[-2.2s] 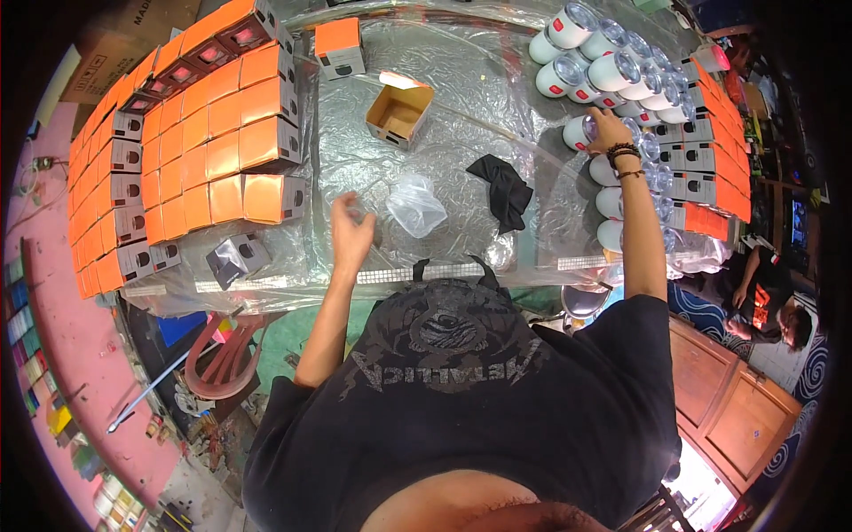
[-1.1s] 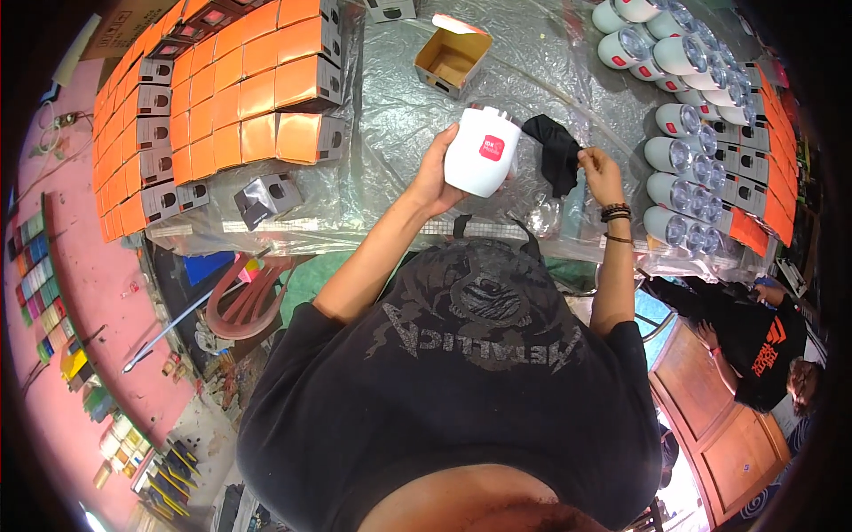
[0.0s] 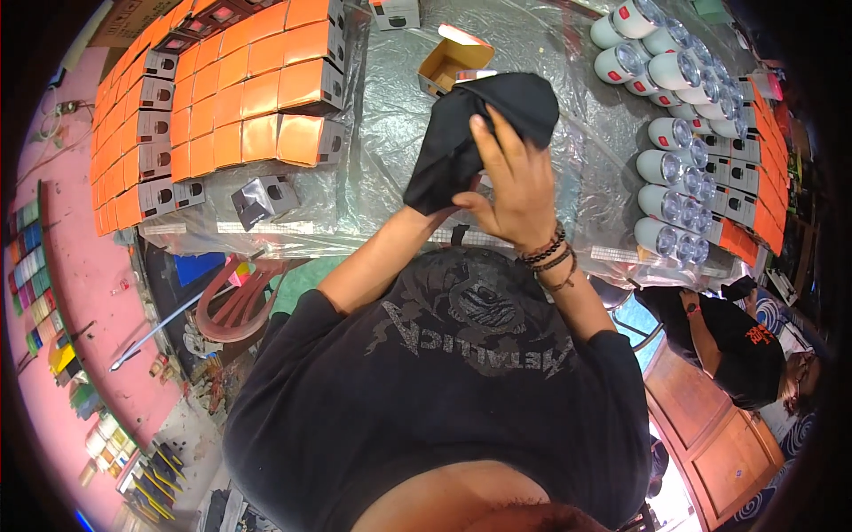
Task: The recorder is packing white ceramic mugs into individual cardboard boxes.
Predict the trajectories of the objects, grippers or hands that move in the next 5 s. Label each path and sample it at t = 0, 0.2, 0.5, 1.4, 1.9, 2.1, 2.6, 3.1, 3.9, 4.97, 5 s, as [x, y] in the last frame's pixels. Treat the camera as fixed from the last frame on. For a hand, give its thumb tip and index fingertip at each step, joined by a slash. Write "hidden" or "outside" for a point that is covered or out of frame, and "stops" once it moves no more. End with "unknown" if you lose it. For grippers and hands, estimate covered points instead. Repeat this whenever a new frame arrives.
white mug with red logo and clear lid: [474, 116] [472, 106] [459, 93] [474, 105] [460, 103] [446, 112] [438, 109] [449, 85] [450, 110] [441, 93] [436, 90]
black cloth: [477, 130] [471, 123] [475, 124] [504, 135] [489, 136] [534, 105] [552, 105] [489, 102] [525, 101] [491, 111] [498, 103]
left hand: [491, 140]/[498, 100] [465, 116]/[476, 92] [455, 108]/[469, 83] [454, 132]/[457, 69] [472, 120]/[412, 62] [381, 100]/[456, 67] [366, 96]/[459, 62] [447, 98]/[445, 63] [371, 79]/[457, 64] [430, 114]/[420, 65] [430, 106]/[417, 64]
right hand: [453, 185]/[479, 110] [466, 182]/[508, 104] [463, 175]/[502, 104] [499, 151]/[541, 95] [512, 107]/[496, 92] [585, 95]/[548, 72] [602, 110]/[569, 77] [464, 160]/[492, 77] [551, 87]/[513, 72] [505, 90]/[467, 75] [501, 95]/[473, 74]

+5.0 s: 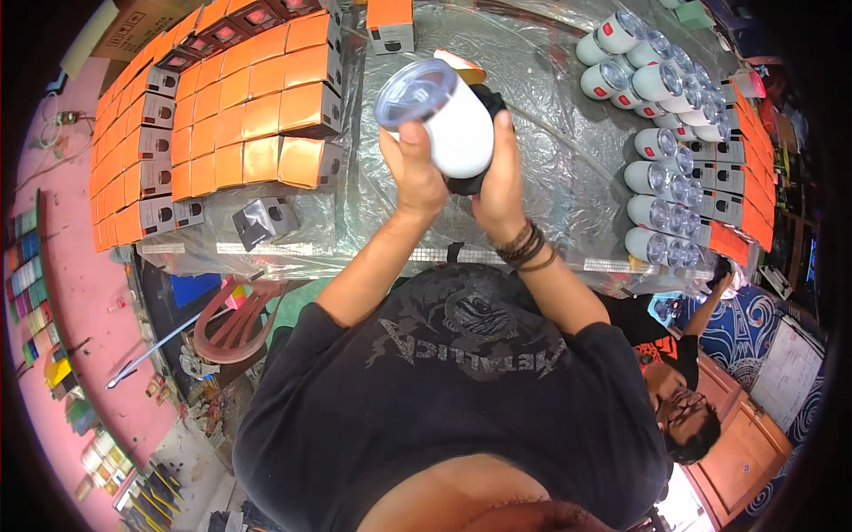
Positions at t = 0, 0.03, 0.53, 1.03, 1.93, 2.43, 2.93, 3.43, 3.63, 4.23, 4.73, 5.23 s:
white mug with red logo and clear lid: [439, 117] [435, 115] [423, 115] [413, 142] [527, 248] [518, 240] [523, 218] [511, 222] [502, 229] [498, 231] [503, 219] [494, 239]
black cloth: [485, 133] [491, 125] [483, 143] [536, 157] [521, 158] stops
clear plastic bag: [482, 190] [482, 190] [482, 190] [482, 190] [457, 152] [488, 180] [482, 215] [477, 220] [478, 187] [490, 181] [485, 170] [467, 185]
left hand: [430, 137]/[418, 91] [430, 130]/[415, 90] [430, 149]/[380, 90] [402, 150]/[379, 109] [505, 208]/[495, 182] [479, 182]/[473, 170] [483, 221]/[482, 209] [473, 205]/[475, 207] [468, 201]/[471, 203] [470, 215]/[471, 206] [472, 212]/[468, 202] [472, 186]/[472, 177]
right hand: [498, 113]/[462, 99] [494, 118]/[467, 98] [499, 137]/[459, 124] [572, 141]/[547, 133] [532, 258]/[542, 232] [535, 257]/[535, 212] [553, 232]/[531, 210] [534, 233]/[533, 207] [510, 247]/[525, 210] [494, 260]/[517, 218] [492, 247]/[525, 213] [499, 267]/[515, 218]

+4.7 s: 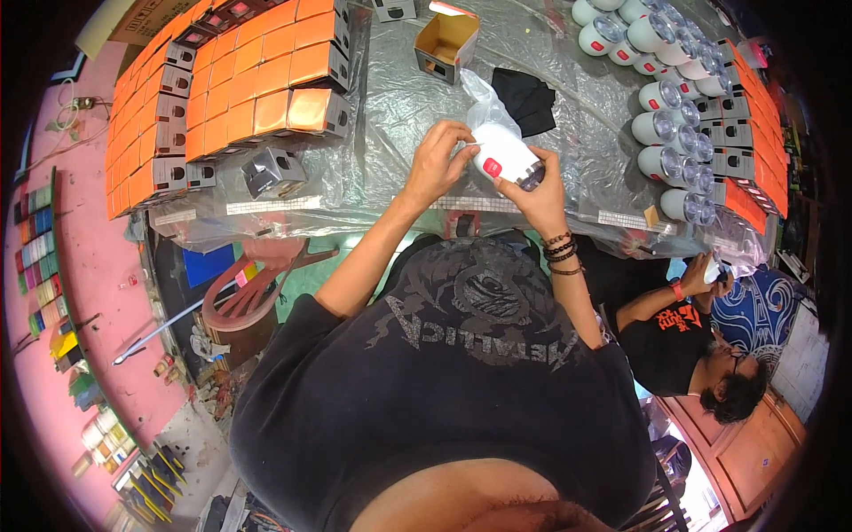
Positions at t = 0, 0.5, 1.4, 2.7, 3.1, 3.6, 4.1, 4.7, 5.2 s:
white mug with red logo and clear lid: [507, 156] [500, 178] [522, 177] [508, 181] [514, 173] [523, 169] [522, 165] [519, 154] [515, 152]
clear plastic bag: [485, 102] [467, 120] [491, 126] [489, 116] [481, 124] [484, 123] [470, 114] [483, 102] [473, 95]
left hand: [475, 146]/[470, 136] [474, 122]/[474, 117] [488, 159]/[497, 137] [487, 152]/[498, 141] [484, 145]/[480, 120] [478, 161]/[463, 151] [477, 152]/[472, 143] [475, 144]/[471, 135] [473, 139]/[472, 132]
right hand: [497, 182]/[531, 152] [506, 204]/[520, 158] [556, 193]/[526, 156] [524, 212]/[520, 157] [526, 206]/[529, 150] [530, 199]/[541, 145] [524, 192]/[544, 145] [508, 175]/[542, 148] [509, 169]/[540, 149]

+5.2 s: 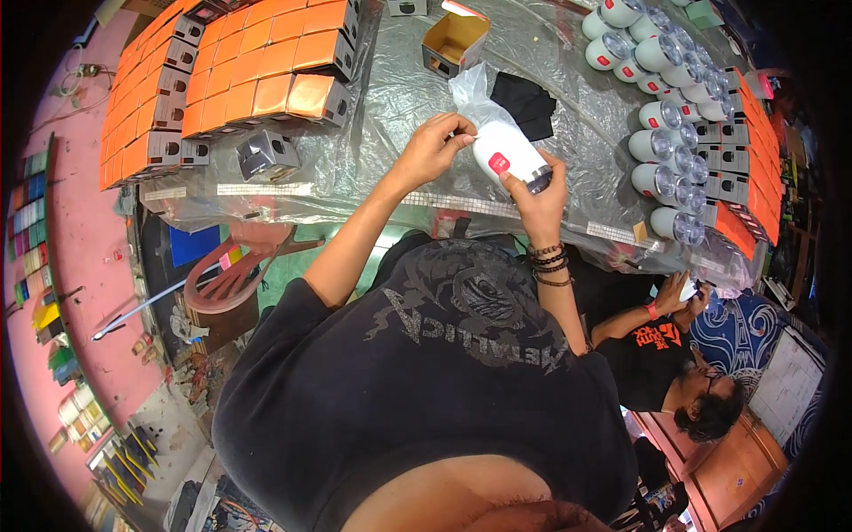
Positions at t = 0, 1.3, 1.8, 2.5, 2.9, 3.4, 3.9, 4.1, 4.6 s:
white mug with red logo and clear lid: [511, 156] [517, 153] [501, 157] [496, 159] [493, 162] [479, 188] [473, 178] [471, 178] [471, 204]
clear plastic bag: [475, 96] [455, 114] [463, 134] [468, 110] [473, 97] [471, 140] [484, 137] [485, 130] [506, 145]
left hand: [470, 139]/[470, 133] [470, 141]/[462, 135] [473, 120]/[469, 129] [450, 113]/[440, 114] [451, 102]/[457, 106] [469, 129]/[463, 120] [442, 141]/[449, 143] [448, 141]/[456, 143] [476, 155]/[477, 169]
right hand: [503, 172]/[536, 155] [531, 165]/[535, 153] [495, 180]/[530, 151] [489, 181]/[525, 153] [493, 185]/[520, 153] [485, 222]/[498, 168] [467, 211]/[492, 167] [456, 212]/[493, 171] [490, 174]/[497, 175]

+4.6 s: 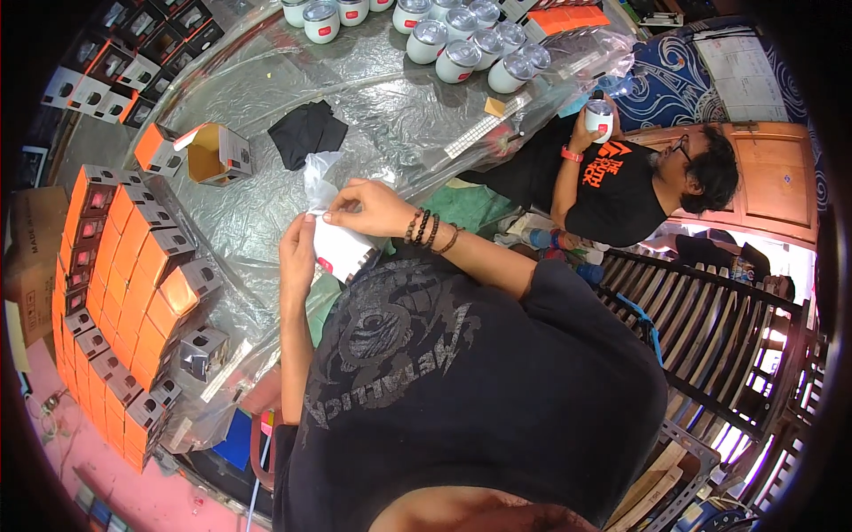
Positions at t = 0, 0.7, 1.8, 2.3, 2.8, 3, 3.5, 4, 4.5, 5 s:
white mug with red logo and clear lid: [343, 251] [348, 245] [323, 252] [323, 252] [328, 247] [329, 247] [318, 250] [306, 229] [280, 225] [277, 220]
clear plastic bag: [319, 184] [319, 198] [314, 212] [310, 212] [334, 218] [336, 223] [328, 223] [312, 223] [290, 223] [305, 214]
left hand: [308, 216]/[322, 222] [319, 225]/[322, 225] [328, 244]/[322, 235] [298, 229]/[309, 223] [348, 247]/[347, 235] [357, 256]/[358, 249] [310, 223]/[313, 216] [282, 221]/[308, 210] [271, 235]/[231, 214] [312, 238]/[285, 189]
right hand: [330, 219]/[339, 210] [345, 271]/[344, 212] [345, 264]/[358, 225] [343, 258]/[353, 222] [363, 224]/[370, 219] [342, 216]/[345, 221] [339, 249]/[338, 225] [329, 244]/[338, 193] [326, 223]/[320, 182] [317, 228]/[310, 179]

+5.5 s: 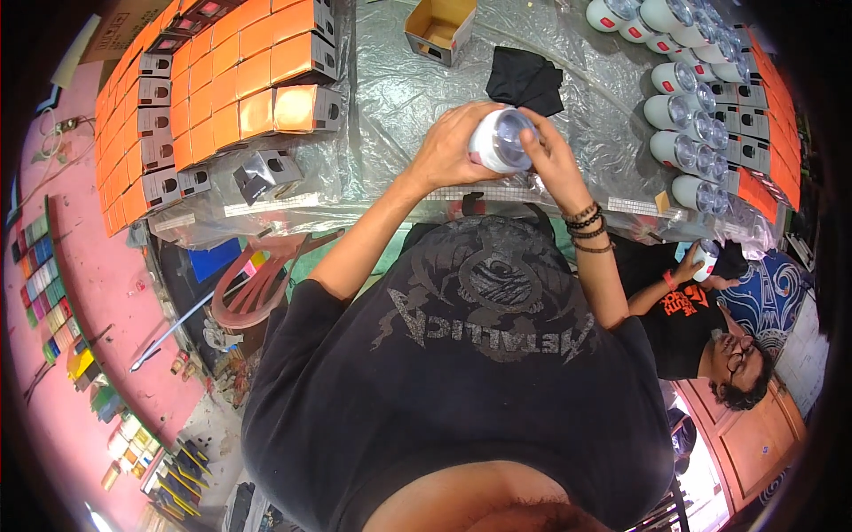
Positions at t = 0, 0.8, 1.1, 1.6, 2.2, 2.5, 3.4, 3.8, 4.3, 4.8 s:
white mug with red logo and clear lid: [502, 141] [484, 126] [483, 121] stops
clear plastic bag: [495, 142] [486, 127] [487, 122] [493, 124] [489, 120] stops
left hand: [506, 172]/[505, 110] [483, 140]/[463, 110] [478, 129]/[462, 105] [459, 126]/[453, 113] [424, 91]/[402, 111] [422, 119]/[418, 124] [470, 125]/[462, 111] [486, 145]/[482, 125] [484, 129]/[482, 123] [456, 88]/[450, 83]
right hand: [511, 140]/[521, 114] [510, 117]/[514, 113] [520, 109]/[521, 106] [531, 117]/[532, 110] [569, 103]/[565, 108] [565, 112]/[561, 111] [477, 124]/[475, 105] [487, 109]/[491, 106] [504, 127]/[497, 118] [477, 146]/[491, 117]

